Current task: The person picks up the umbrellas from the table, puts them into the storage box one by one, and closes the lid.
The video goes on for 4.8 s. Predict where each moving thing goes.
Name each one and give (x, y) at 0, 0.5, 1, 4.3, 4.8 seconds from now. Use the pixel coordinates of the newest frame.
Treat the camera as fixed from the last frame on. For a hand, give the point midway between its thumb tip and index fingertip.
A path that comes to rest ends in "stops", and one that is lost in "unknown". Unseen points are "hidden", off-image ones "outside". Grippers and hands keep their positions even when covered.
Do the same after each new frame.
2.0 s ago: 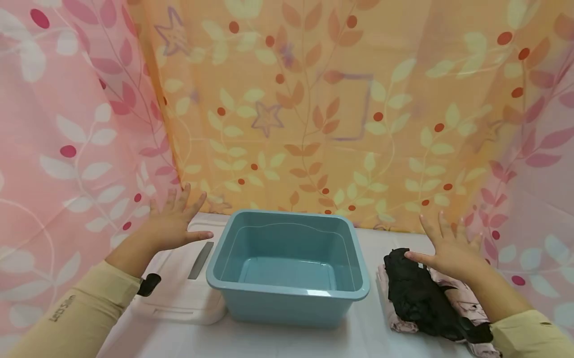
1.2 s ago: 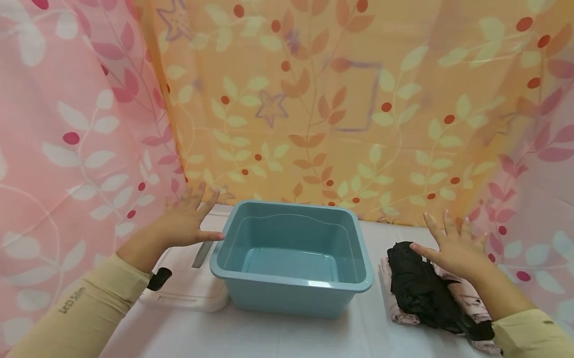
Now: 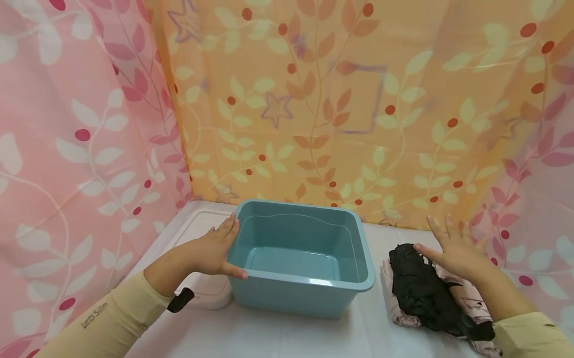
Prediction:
pink folded umbrella with black streaks: (467, 296) (467, 296) (467, 296) hidden (454, 249)
right hand: (424, 232) (445, 231) (476, 239) unknown

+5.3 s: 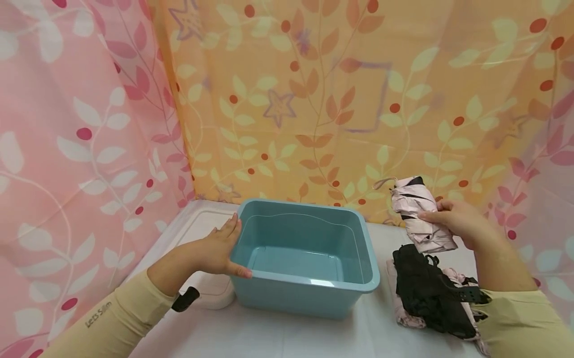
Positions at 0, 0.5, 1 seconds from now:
pink folded umbrella with black streaks: (422, 215) (363, 207) (313, 212)
right hand: (422, 218) (365, 210) (314, 213)

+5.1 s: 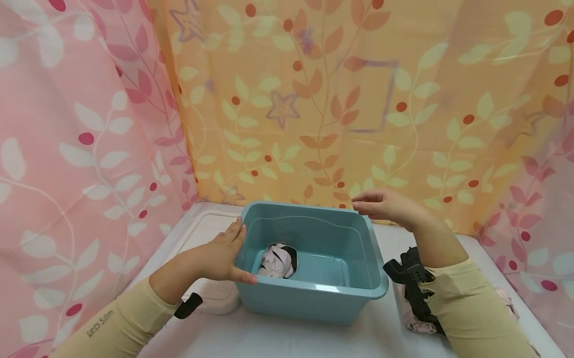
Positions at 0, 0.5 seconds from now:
right hand: (352, 207) (413, 223)

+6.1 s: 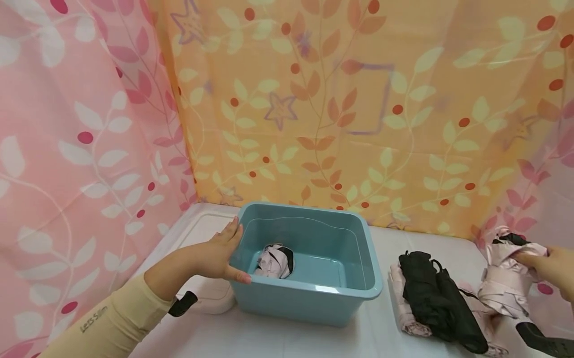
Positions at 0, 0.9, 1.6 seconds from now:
ruffled pink folded umbrella: (508, 272) (410, 208) (302, 215)
right hand: (526, 256) (422, 188) (306, 196)

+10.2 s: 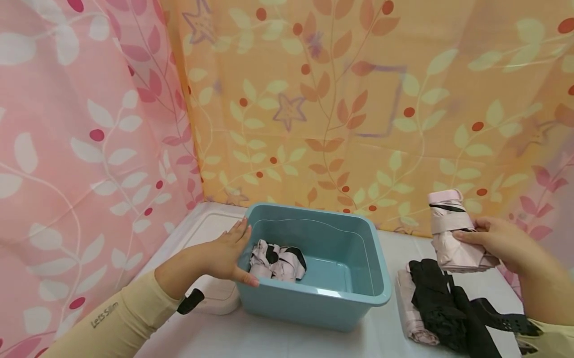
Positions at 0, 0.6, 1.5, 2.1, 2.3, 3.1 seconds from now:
neatly rolled pink umbrella: hidden (374, 214) (321, 230) (320, 242) (320, 243) (314, 272)

